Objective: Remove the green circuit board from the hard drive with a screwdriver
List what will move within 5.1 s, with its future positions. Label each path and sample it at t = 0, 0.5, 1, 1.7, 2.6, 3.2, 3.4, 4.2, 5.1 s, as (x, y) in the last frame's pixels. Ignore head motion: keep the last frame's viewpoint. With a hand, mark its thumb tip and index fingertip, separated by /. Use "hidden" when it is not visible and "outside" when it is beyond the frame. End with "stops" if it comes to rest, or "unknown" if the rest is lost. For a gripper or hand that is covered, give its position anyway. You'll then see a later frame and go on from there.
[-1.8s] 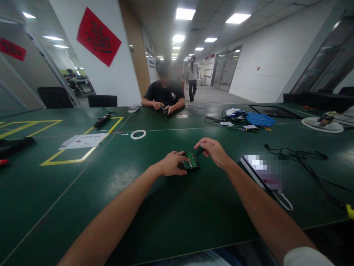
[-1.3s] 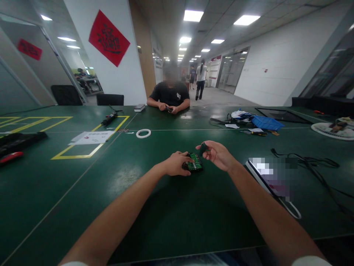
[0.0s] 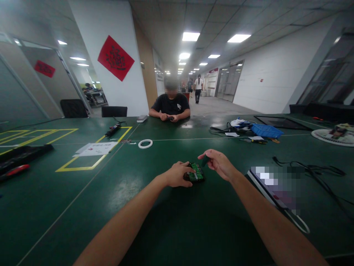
dark-handled screwdriver: (204, 162) (203, 162) (206, 161) (205, 162) (205, 161) (205, 162) (204, 161) (227, 149) (209, 163)
right hand: (206, 152)/(205, 155) (207, 153)/(204, 154) (208, 152)/(204, 154) (206, 154)/(203, 157) (207, 154)/(203, 156) (207, 155)/(204, 158) (206, 153)/(201, 153) (219, 146)/(221, 147) (206, 164)/(205, 164)

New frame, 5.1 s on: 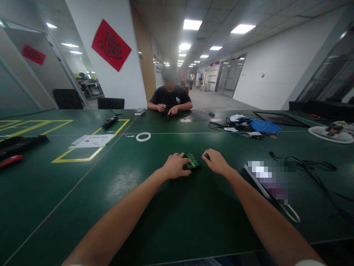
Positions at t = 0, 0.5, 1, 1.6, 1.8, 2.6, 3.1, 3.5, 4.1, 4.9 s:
black hard drive: (188, 163) (186, 162) (187, 162) (188, 166) (188, 178) (189, 180) (190, 180) (189, 180) (189, 174) (192, 171)
dark-handled screwdriver: (207, 157) (200, 162) (199, 164) (203, 163) (213, 154) (207, 153) (206, 154) (202, 154) (201, 147) (195, 144)
left hand: (191, 173)/(192, 160) (191, 173)/(191, 160) (191, 172)/(190, 160) (193, 169)/(188, 159) (178, 164)/(179, 163) (187, 164)/(186, 161) (188, 164)/(186, 161) (187, 163)/(187, 159) (187, 159)/(187, 156) (185, 158)/(184, 156)
right hand: (204, 157)/(203, 157) (196, 162)/(197, 163) (196, 164)/(197, 165) (199, 162)/(199, 162) (211, 144)/(207, 150) (211, 143)/(207, 151) (210, 144)/(205, 152) (206, 144)/(201, 149) (204, 139)/(199, 144) (196, 139)/(191, 141)

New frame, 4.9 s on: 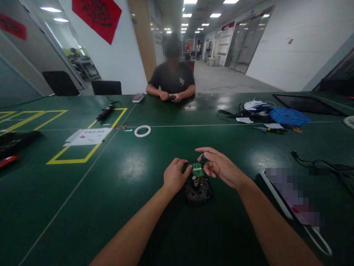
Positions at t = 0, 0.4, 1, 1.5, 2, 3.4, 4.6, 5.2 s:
black hard drive: (197, 184) (196, 179) (197, 182) (199, 188) (197, 188) (196, 188) (198, 187) (196, 191)
green circuit board: (197, 170) (197, 170) (197, 170) (197, 170) (197, 170) (197, 170) (197, 170) (189, 175)
dark-handled screwdriver: (204, 160) (203, 150) (201, 155) (210, 157) (243, 158) (205, 178) (216, 173) (220, 162)
left hand: (190, 167)/(188, 163) (189, 164)/(187, 160) (190, 166)/(188, 162) (191, 170)/(190, 165) (190, 169)/(189, 165) (191, 171)/(188, 166) (192, 171)/(188, 165) (179, 177)/(181, 176)
right hand: (205, 153)/(198, 153) (206, 143)/(200, 145) (202, 150)/(198, 151) (202, 160)/(205, 157) (237, 152)/(239, 156) (202, 177)/(202, 177) (213, 173)/(210, 172) (215, 166)/(219, 153)

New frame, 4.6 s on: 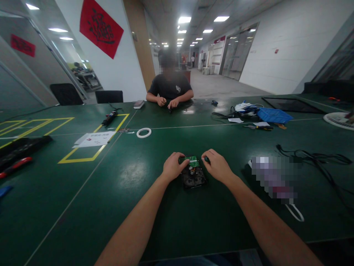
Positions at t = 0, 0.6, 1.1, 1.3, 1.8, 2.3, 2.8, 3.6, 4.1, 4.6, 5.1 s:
black hard drive: (193, 173) (191, 173) (189, 176) (190, 175) (191, 175) (191, 175) (191, 175) (190, 174) (188, 173) (188, 167) (187, 168)
green circuit board: (192, 161) (185, 164) (184, 164) (184, 164) (184, 164) (184, 164) (184, 164) (184, 164) (186, 163) (184, 160) (181, 156)
dark-handled screwdriver: (206, 159) (208, 148) (199, 154) (199, 153) (198, 154) (198, 154) (198, 154) (210, 152) (168, 162) (156, 166) (165, 165)
left hand: (188, 160)/(185, 156) (176, 163)/(178, 164) (179, 181)/(182, 166) (179, 180)/(182, 166) (180, 179)/(182, 166) (180, 179)/(182, 165) (180, 178)/(182, 165) (170, 164)/(172, 156) (164, 157)/(170, 158) (167, 160)/(166, 162) (175, 161)/(175, 171)
right hand: (204, 159)/(202, 158) (205, 151)/(207, 141) (196, 159)/(202, 144) (196, 159)/(201, 145) (196, 159)/(198, 144) (198, 157)/(199, 145) (196, 157)/(197, 146) (204, 152)/(209, 147) (178, 173)/(183, 157) (185, 176)/(195, 154) (192, 158)/(195, 153)

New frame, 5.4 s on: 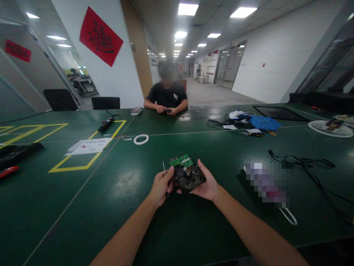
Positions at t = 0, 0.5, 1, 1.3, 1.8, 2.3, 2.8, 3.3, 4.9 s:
black hard drive: (188, 174) (203, 156) (250, 147) (250, 147) (252, 148) (252, 148) (238, 145) (188, 173) (181, 170)
green circuit board: (181, 161) (200, 146) (245, 141) (244, 141) (245, 141) (233, 150) (233, 150) (233, 150) (242, 134)
dark-handled screwdriver: (165, 172) (161, 171) (163, 172) (163, 171) (163, 171) (163, 172) (165, 174) (178, 182) (168, 173)
left hand: (173, 167)/(174, 179) (173, 169)/(171, 165) (174, 171)/(172, 167) (174, 170)/(172, 167) (174, 171)/(172, 167) (175, 171)/(173, 167) (175, 171)/(174, 169) (192, 187)/(174, 165) (176, 181)/(173, 159)
right hand: (198, 158)/(180, 170) (216, 145)/(196, 150) (256, 137)/(244, 143) (253, 138)/(246, 145) (253, 139)/(246, 145) (250, 139)/(247, 145) (239, 138)/(236, 139) (194, 165)/(187, 166) (246, 137)/(245, 136)

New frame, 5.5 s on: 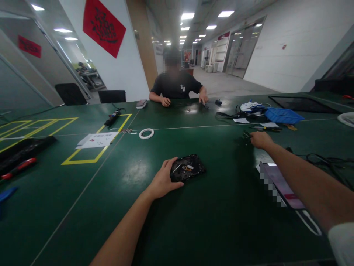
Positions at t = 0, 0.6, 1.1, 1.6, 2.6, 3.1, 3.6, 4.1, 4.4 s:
black hard drive: (187, 168) (183, 171) (184, 170) (184, 170) (182, 167) (182, 162) stops
green circuit board: (244, 133) (229, 139) (235, 143) (219, 144) (219, 142) (196, 158) (188, 165) (179, 167) (181, 167)
dark-handled screwdriver: (173, 171) (166, 173) (169, 171) (169, 170) (162, 167) (166, 162) (167, 166) stops
left hand: (182, 182)/(178, 157) (176, 186)/(175, 160) (178, 187)/(175, 157) (178, 185)/(174, 156) (174, 170)/(168, 156) (174, 168)/(167, 155) (174, 166)/(173, 162) (174, 165)/(174, 166) (175, 166)/(175, 169)

